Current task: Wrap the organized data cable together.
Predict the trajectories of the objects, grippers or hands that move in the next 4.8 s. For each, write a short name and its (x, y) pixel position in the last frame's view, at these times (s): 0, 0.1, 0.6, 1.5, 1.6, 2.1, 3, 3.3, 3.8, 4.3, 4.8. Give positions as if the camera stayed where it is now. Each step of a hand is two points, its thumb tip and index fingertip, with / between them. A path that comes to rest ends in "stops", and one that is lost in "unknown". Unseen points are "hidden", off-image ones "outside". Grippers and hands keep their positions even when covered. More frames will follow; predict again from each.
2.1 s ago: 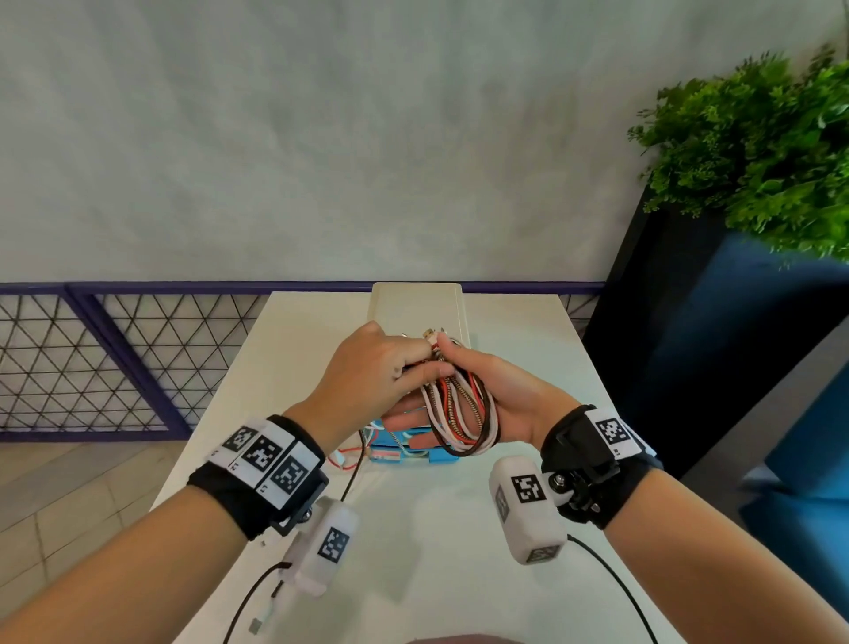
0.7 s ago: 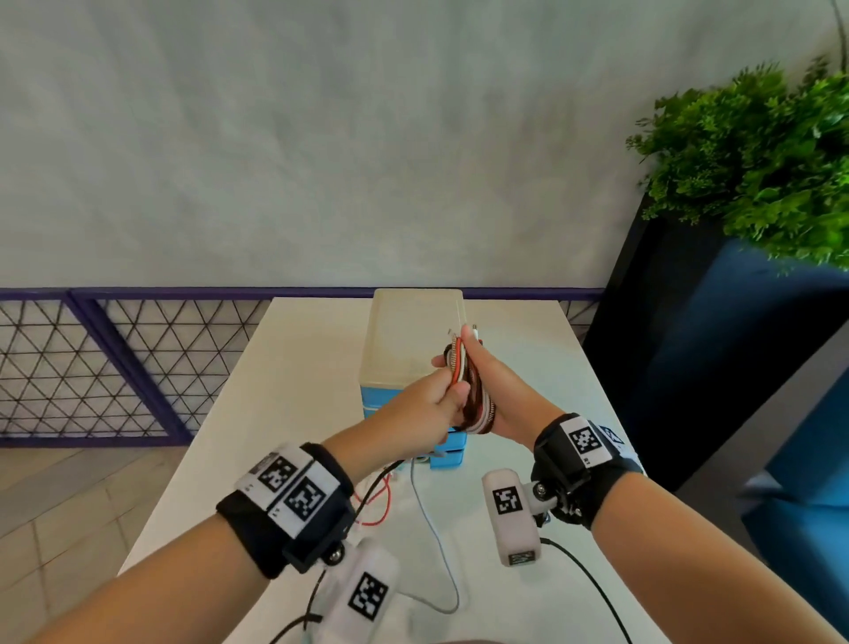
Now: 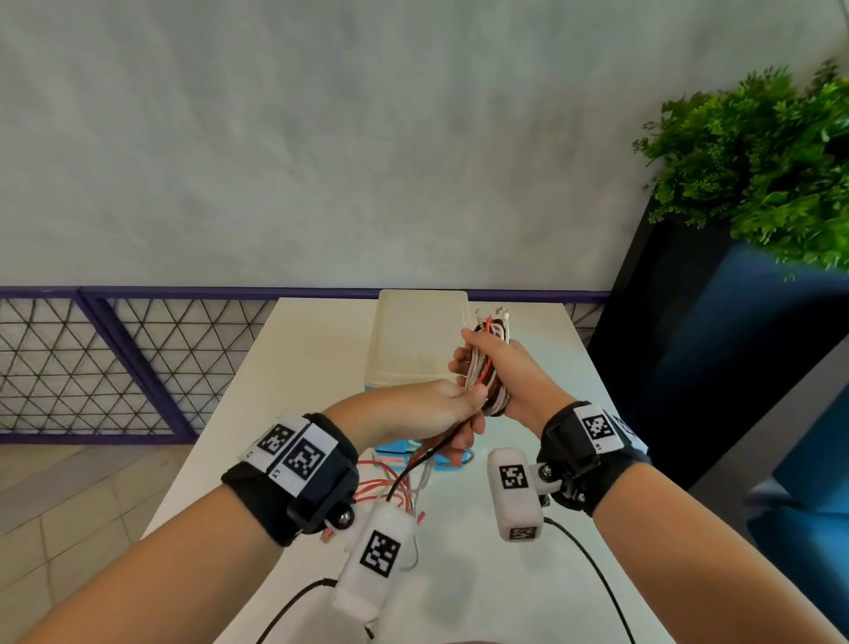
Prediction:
bundle of red, white and black data cables: (487, 368) (481, 362) (512, 347) (477, 393) (473, 396) (472, 401) (522, 300) (481, 332) (471, 345) (475, 347) (476, 362)
left hand: (487, 382)/(480, 429) (491, 395)/(486, 454) (478, 437)/(441, 468) (453, 382)/(446, 367) (455, 385)/(442, 352) (445, 394)/(428, 376) (293, 497)/(285, 504) (328, 451)/(331, 390) (408, 281)/(433, 323) (407, 365)/(412, 395) (445, 401)/(451, 421)
right hand: (460, 332)/(462, 346) (460, 323)/(464, 339) (504, 288)/(509, 309) (441, 351)/(419, 377) (434, 356)/(411, 384) (425, 372)/(431, 391) (497, 267)/(512, 277) (443, 311)/(453, 314) (421, 328)/(435, 340) (439, 331)/(450, 337) (455, 324)/(456, 335)

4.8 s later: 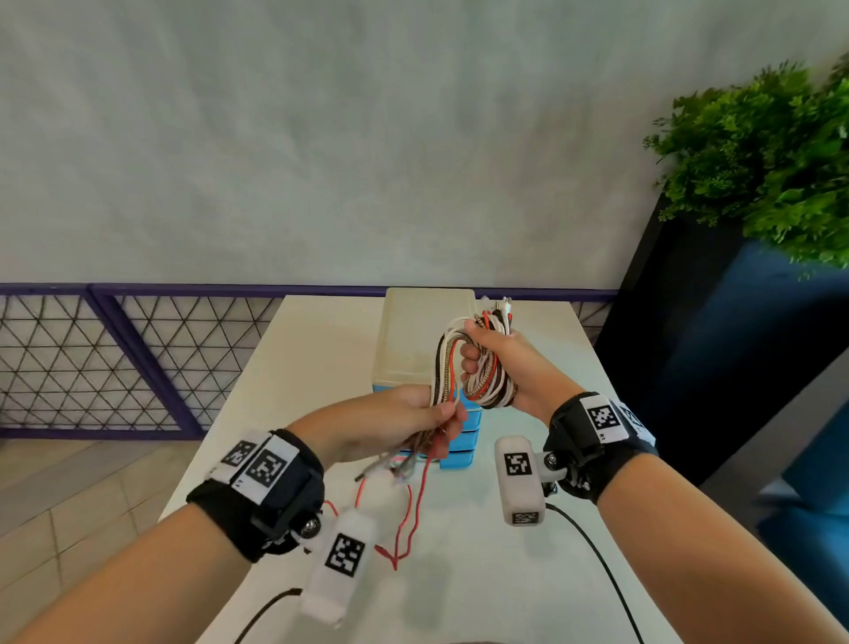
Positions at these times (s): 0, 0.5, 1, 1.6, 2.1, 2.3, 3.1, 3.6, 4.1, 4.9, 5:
bundle of red, white and black data cables: (486, 361) (485, 355) (499, 350) (472, 368) (479, 351) (492, 344) (505, 350) (483, 381) (462, 404) (495, 394) (496, 391)
left hand: (454, 400)/(460, 420) (416, 349)/(453, 394) (418, 363)/(417, 401) (476, 374)/(451, 372) (474, 375)/(445, 380) (481, 378)/(452, 417) (440, 409)/(439, 456) (424, 404)/(424, 409) (437, 418)/(428, 366) (389, 350)/(409, 388) (396, 375)/(409, 394)
right hand: (464, 323)/(465, 334) (447, 331)/(459, 338) (467, 314)/(479, 329) (488, 295)/(453, 346) (449, 327)/(450, 337) (468, 305)/(474, 327) (482, 304)/(500, 327) (448, 365)/(456, 377) (424, 380)/(420, 384) (460, 378)/(468, 384) (462, 369)/(466, 372)

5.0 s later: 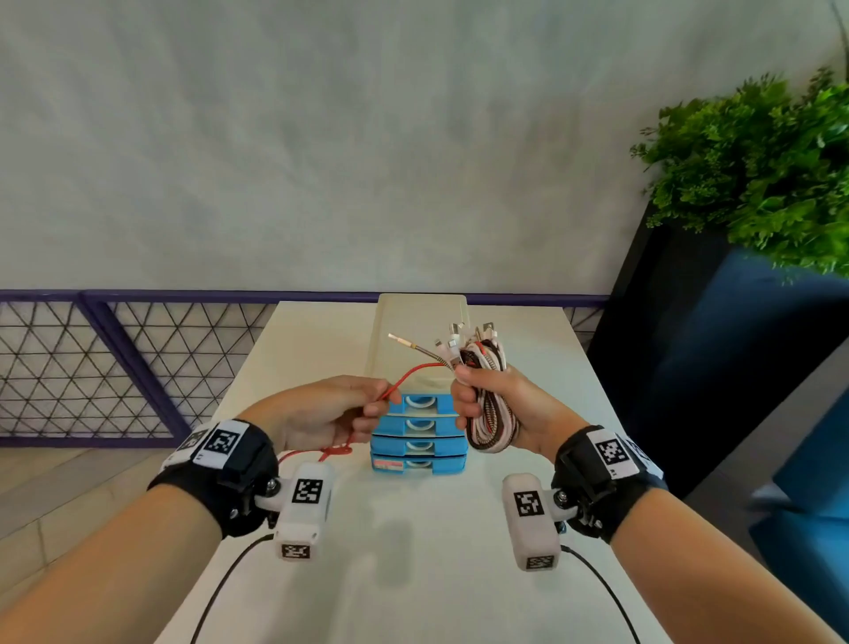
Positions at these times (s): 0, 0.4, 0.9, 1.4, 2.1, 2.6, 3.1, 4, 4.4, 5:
bundle of red, white and black data cables: (486, 394) (458, 395) (459, 390) (505, 339) (478, 340) (502, 341) (464, 384) (486, 413) (488, 422) (539, 415)
left hand: (387, 379)/(400, 398) (436, 372)/(433, 374) (454, 398)/(451, 395) (411, 456)/(403, 471) (378, 381)/(393, 404) (427, 432)/(446, 445) (438, 413)/(431, 402) (454, 399)/(462, 404) (481, 420)/(469, 437) (465, 520)/(467, 531)
right hand: (452, 373)/(456, 376) (432, 358)/(423, 370) (427, 379)/(432, 368) (497, 300)/(503, 309) (454, 315)/(460, 308) (481, 314)/(483, 319) (437, 370)/(436, 359) (460, 368)/(456, 384) (462, 409)/(459, 396) (515, 391)/(506, 398)

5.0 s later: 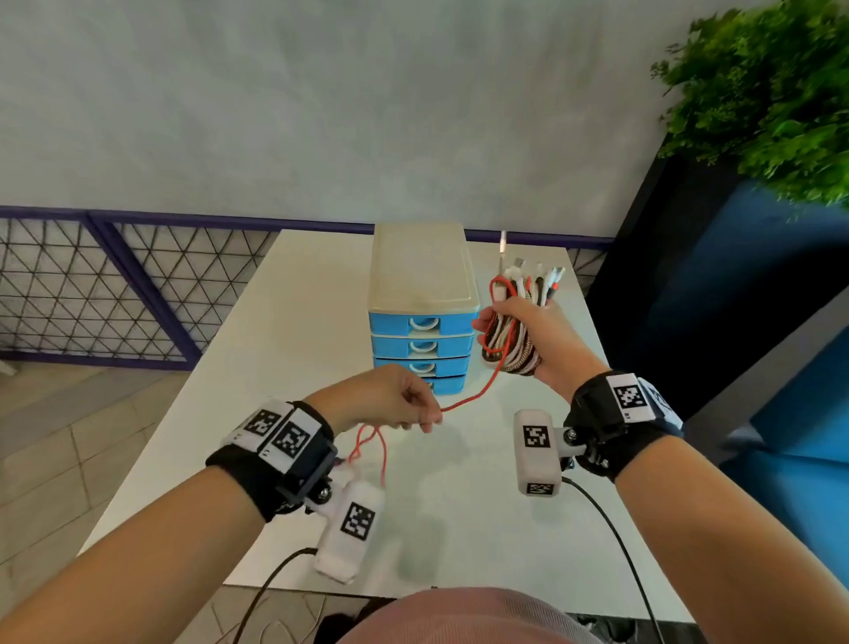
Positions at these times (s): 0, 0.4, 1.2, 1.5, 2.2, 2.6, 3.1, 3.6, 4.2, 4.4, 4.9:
bundle of red, white and black data cables: (515, 327) (488, 380) (520, 360) (505, 358) (536, 318) (491, 354) (510, 342) (522, 334) (498, 342) (487, 346) (475, 356)
left hand: (439, 415)/(440, 424) (454, 373)/(460, 374) (443, 364)/(455, 375) (489, 375)/(493, 386) (445, 395)/(450, 409) (449, 356)/(453, 355) (424, 359)/(424, 365) (393, 357)/(396, 361) (415, 353)/(418, 356) (423, 345)/(424, 347) (435, 340)/(433, 343)
right hand: (495, 304)/(486, 310) (452, 369)/(442, 356) (488, 335)/(491, 334) (483, 306)/(469, 325) (516, 297)/(515, 294) (460, 349)/(462, 326) (479, 334)/(481, 324) (496, 322)/(508, 307) (475, 329)/(482, 315) (457, 336)/(468, 316) (442, 351)/(454, 324)

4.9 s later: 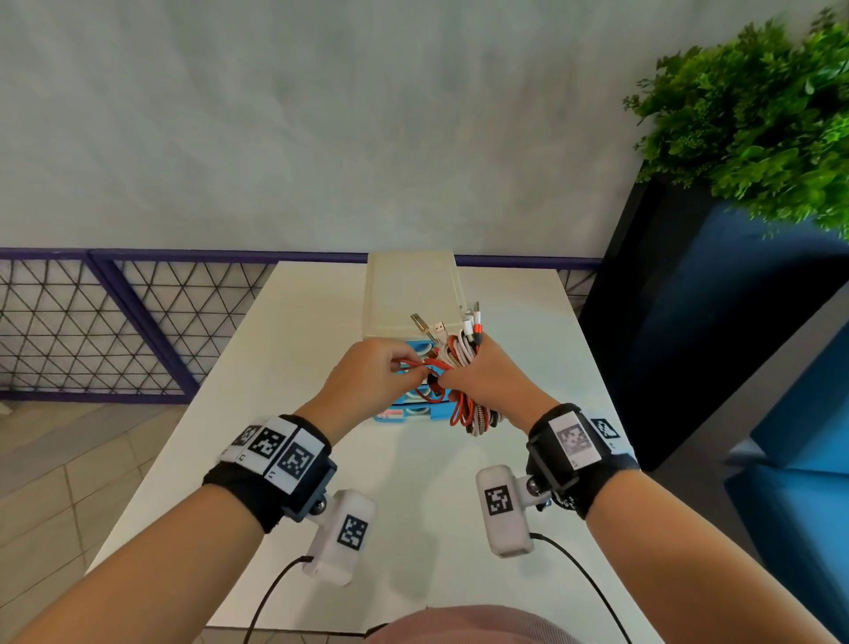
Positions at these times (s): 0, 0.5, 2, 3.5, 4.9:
bundle of red, white and black data cables: (467, 381) (471, 385) (534, 334) (464, 385) (459, 424)
left hand: (427, 366)/(425, 369) (415, 372)/(415, 374) (428, 390)/(424, 413) (423, 363)/(433, 360) (435, 403)/(438, 381)
right hand: (434, 377)/(444, 350) (438, 379)/(445, 355) (519, 309)/(521, 308) (440, 367)/(429, 357) (422, 422)/(425, 417)

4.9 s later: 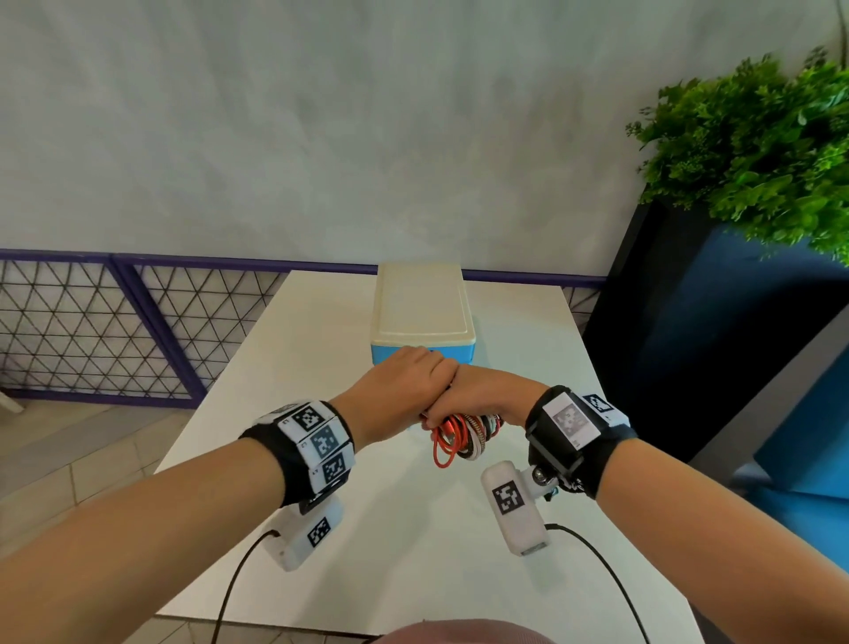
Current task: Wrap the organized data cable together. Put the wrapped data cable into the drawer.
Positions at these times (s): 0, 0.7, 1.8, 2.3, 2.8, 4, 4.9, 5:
bundle of red, white and black data cables: (460, 428) (432, 396) (418, 370) (459, 320) (432, 380) (412, 361) stops
blue plastic drawer: (423, 355) (423, 355) (423, 355) (423, 380) (399, 379) (422, 376) stops
left hand: (438, 408)/(442, 386) (422, 413)/(422, 403) (390, 336)/(395, 336) (390, 396)/(408, 327) (391, 388)/(391, 346) (388, 354)/(397, 322) (395, 360)/(392, 359) (393, 365)/(395, 356)
right hand: (425, 423)/(428, 420) (438, 434)/(446, 353) (445, 378)/(437, 371) (479, 341)/(485, 334) (469, 390)/(475, 380) (405, 375)/(437, 346) (420, 378)/(403, 369) (408, 380)/(406, 353)

